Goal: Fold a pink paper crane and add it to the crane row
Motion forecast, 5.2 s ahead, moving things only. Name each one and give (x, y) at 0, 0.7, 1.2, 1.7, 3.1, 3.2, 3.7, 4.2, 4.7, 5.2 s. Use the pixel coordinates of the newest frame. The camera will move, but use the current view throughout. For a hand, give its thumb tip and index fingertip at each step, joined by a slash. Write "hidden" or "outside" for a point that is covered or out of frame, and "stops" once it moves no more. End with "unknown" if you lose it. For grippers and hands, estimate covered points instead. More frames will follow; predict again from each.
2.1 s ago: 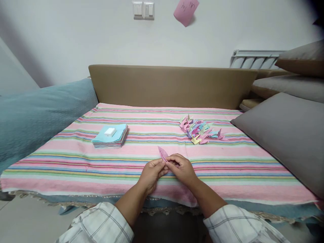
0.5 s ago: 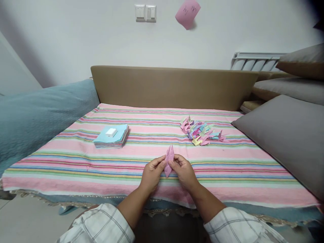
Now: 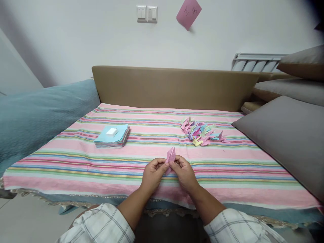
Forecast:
pink folded origami paper: (171, 159) (171, 159) (170, 160) (168, 164) (167, 171) stops
left hand: (169, 164)/(167, 162) (168, 164)/(170, 161) (167, 163)/(167, 163) (166, 162)/(163, 161) (166, 168)/(166, 168) (166, 168)/(166, 168) (165, 168)/(166, 167) (164, 169)/(165, 166) (163, 169)/(164, 161) (167, 169)/(167, 169)
right hand: (170, 162)/(169, 160) (170, 163)/(169, 161) (170, 163)/(169, 161) (169, 163)/(168, 161) (168, 168)/(167, 167) (168, 168)/(166, 166) (168, 169)/(165, 162) (169, 168)/(165, 159) (169, 169)/(163, 156) (167, 170)/(166, 169)

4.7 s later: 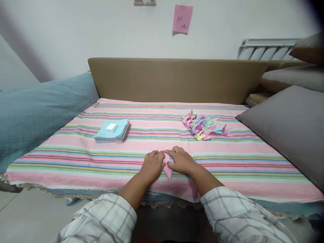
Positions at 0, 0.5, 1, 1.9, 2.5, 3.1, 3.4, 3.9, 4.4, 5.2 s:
left hand: (164, 164)/(165, 156) (168, 164)/(168, 163) (169, 167)/(168, 167) (170, 166)/(168, 165) (172, 169)/(169, 164) (176, 177)/(169, 164) (177, 180)/(170, 164) (177, 182)/(170, 164) (177, 182)/(170, 164) (176, 182)/(171, 161)
right hand: (170, 163)/(164, 151) (169, 165)/(167, 163) (169, 165)/(169, 166) (170, 163)/(168, 164) (170, 163)/(168, 164) (169, 164)/(168, 164) (171, 165)/(167, 164) (173, 175)/(167, 163) (172, 166)/(168, 163) (177, 164)/(169, 164)

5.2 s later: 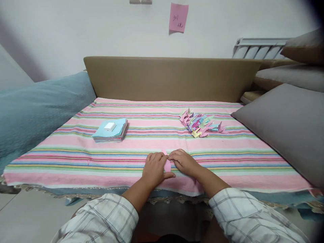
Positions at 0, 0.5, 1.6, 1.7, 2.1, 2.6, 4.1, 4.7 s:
left hand: (174, 178)/(169, 158) (174, 178)/(170, 158) (173, 182)/(169, 157) (171, 182)/(170, 158) (165, 179)/(170, 158) stops
right hand: (174, 160)/(167, 161) (175, 163)/(167, 163) (169, 173)/(164, 171) (170, 172)/(164, 171) (176, 173)/(169, 179) (176, 165)/(168, 162) (171, 159)/(164, 151) (167, 158)/(161, 151)

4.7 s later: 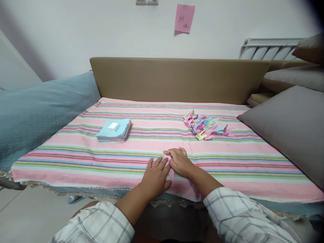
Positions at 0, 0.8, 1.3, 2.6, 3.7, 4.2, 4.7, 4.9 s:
left hand: (171, 182)/(172, 165) (169, 178)/(169, 162) (170, 173)/(169, 164) (168, 161)/(164, 165) (166, 159)/(165, 158) stops
right hand: (171, 160)/(164, 153) (179, 167)/(171, 163) (176, 167)/(171, 165) (171, 161)/(172, 162) (171, 159)/(170, 155) (171, 159)/(167, 154) stops

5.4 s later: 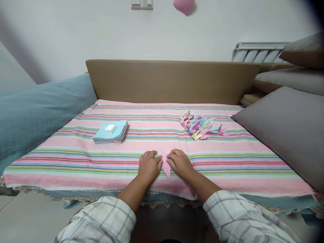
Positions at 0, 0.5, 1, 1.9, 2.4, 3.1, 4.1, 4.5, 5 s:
pink folded origami paper: (166, 165) (165, 164) (165, 164) (164, 161) (163, 155) (164, 162) (165, 166) (165, 167) (164, 161)
left hand: (161, 161)/(163, 158) (161, 162)/(161, 154) (161, 161)/(162, 154) (162, 156)/(160, 156) (162, 155)/(164, 154) (164, 156)/(164, 156) (161, 164)/(164, 164) (164, 175)/(165, 166) (164, 164)/(161, 168)
right hand: (168, 160)/(166, 157) (168, 159)/(166, 154) (169, 159)/(165, 154) (165, 158)/(167, 156) (164, 160)/(164, 156) (166, 159)/(163, 156) (170, 164)/(164, 165) (171, 167)/(164, 165) (168, 166)/(165, 166)

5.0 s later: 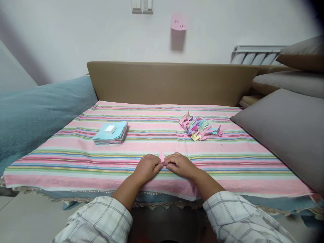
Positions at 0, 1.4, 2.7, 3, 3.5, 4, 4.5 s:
left hand: (164, 165)/(161, 169) (161, 161)/(159, 165) (162, 161)/(163, 159) (162, 161)/(164, 160) (162, 162)/(164, 160) (161, 163)/(164, 158) (161, 162)/(160, 157)
right hand: (167, 167)/(164, 166) (166, 160)/(164, 159) (165, 160)/(163, 161) (165, 160)/(164, 161) (173, 164)/(164, 163) (169, 166)/(165, 167) (166, 160)/(166, 156)

